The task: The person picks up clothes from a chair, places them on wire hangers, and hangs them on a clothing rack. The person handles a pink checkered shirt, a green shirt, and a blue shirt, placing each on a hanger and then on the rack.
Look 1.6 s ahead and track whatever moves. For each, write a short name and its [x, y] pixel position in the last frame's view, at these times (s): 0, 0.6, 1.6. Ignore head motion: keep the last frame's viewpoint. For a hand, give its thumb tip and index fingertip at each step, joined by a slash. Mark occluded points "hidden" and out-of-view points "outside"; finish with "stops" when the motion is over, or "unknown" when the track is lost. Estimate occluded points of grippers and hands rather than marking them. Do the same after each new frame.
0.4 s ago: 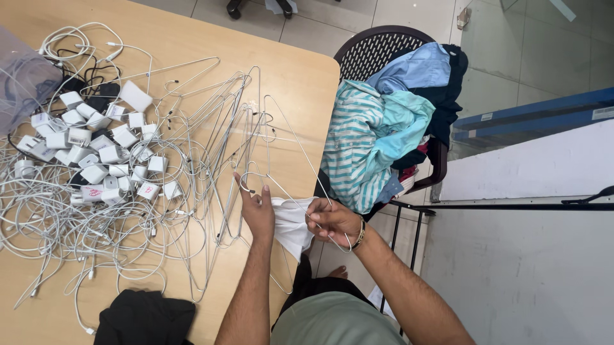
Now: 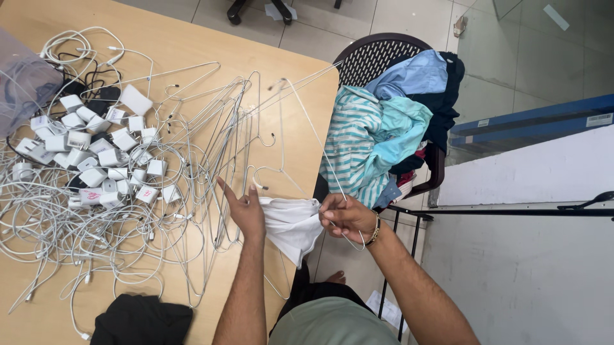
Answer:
wire hanger: [310, 172] [298, 189] [308, 217]
white garment: [291, 225] [282, 213] [303, 211]
left hand: [253, 188]/[213, 179] [243, 162]/[232, 155] [297, 172]/[300, 180]
right hand: [329, 214]/[325, 210] [325, 238]/[323, 234] [337, 273]/[335, 268]

